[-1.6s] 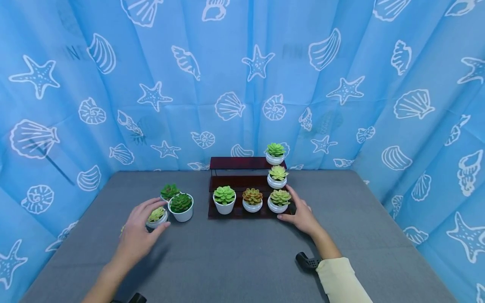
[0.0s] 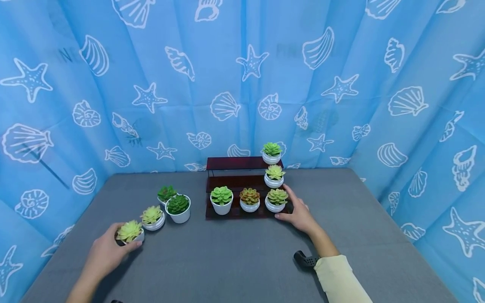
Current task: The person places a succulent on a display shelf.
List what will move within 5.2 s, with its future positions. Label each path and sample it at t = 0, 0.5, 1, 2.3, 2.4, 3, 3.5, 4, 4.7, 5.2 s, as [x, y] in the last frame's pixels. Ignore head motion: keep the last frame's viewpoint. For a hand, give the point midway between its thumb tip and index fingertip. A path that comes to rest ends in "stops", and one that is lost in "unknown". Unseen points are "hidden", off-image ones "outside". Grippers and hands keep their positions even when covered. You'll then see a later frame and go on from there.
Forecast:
pale green succulent in square white pot: [131, 232] [124, 224] [133, 205] [194, 178] [198, 179] [208, 179] [209, 178] [217, 178] [240, 176] [246, 177]
left hand: [137, 233] [132, 223] [141, 206] [200, 177] [204, 178] [214, 176] [208, 180] [216, 178] [237, 177] [244, 177]

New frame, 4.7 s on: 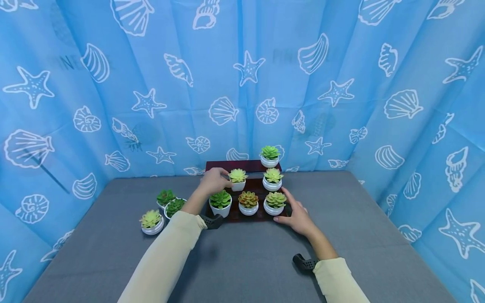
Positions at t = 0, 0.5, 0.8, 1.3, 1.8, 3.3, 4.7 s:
left hand: [236, 180] [243, 180] [244, 180] [241, 179] [227, 181] [160, 216] [157, 220]

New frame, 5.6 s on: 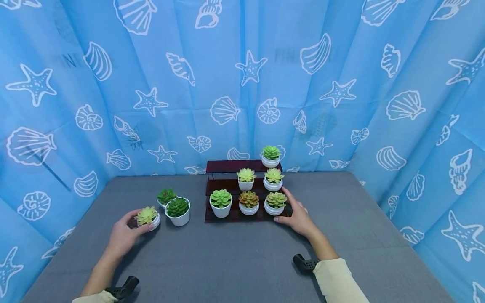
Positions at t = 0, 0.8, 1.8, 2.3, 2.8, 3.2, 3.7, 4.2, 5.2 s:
pale green succulent in round ribbed pot: [149, 219] [152, 193] [195, 178] [208, 180] [215, 180] [216, 180] [221, 180] stops
left hand: [152, 217] [155, 190] [200, 175] [212, 178] [219, 179] [219, 179] [223, 179] [220, 179] [181, 203]

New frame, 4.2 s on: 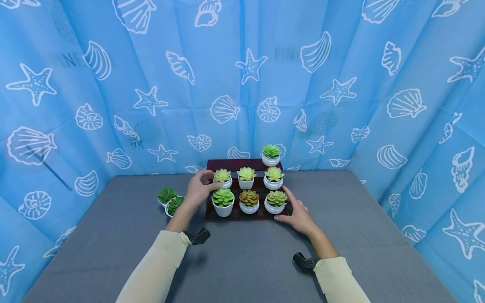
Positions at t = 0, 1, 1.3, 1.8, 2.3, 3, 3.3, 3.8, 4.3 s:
dark green succulent in round white pot: [174, 208] [174, 208] [174, 208] [174, 208] [179, 210] [184, 208] [189, 207] [194, 204] [196, 201]
left hand: [221, 178] [181, 202] [175, 210] [172, 214] [176, 212] [187, 208] [192, 205] [197, 202] [199, 198]

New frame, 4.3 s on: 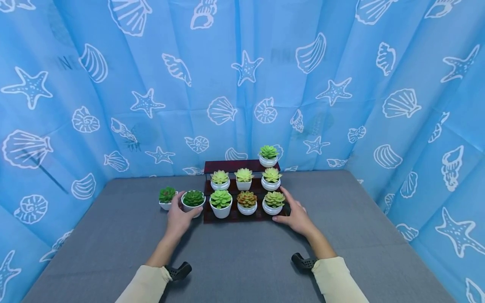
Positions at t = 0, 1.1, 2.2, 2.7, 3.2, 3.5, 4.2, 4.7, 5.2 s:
dark green succulent in round white pot: [193, 202] [189, 181] [198, 160] [207, 158] [221, 155] [229, 155] [240, 155] stops
left hand: [197, 199] [190, 179] [201, 156] [209, 154] [220, 154] [226, 155] [237, 156] [234, 158] [212, 167]

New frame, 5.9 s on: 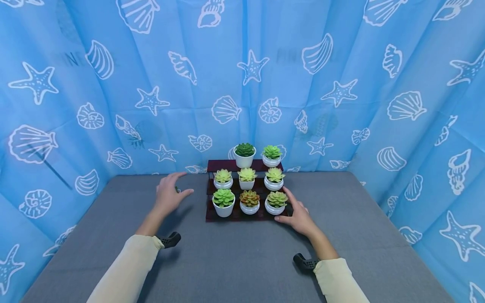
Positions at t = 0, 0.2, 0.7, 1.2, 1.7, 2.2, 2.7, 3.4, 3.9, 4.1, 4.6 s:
dark green succulent in square white pot: [170, 195] [170, 195] [170, 195] [170, 196] [170, 196] [169, 195] [180, 182] [196, 163] [206, 158] [210, 158] [214, 157]
left hand: [194, 181] [188, 184] [179, 186] [174, 194] [174, 196] [172, 195] [183, 183] [200, 163] [209, 159] [212, 158] [216, 159]

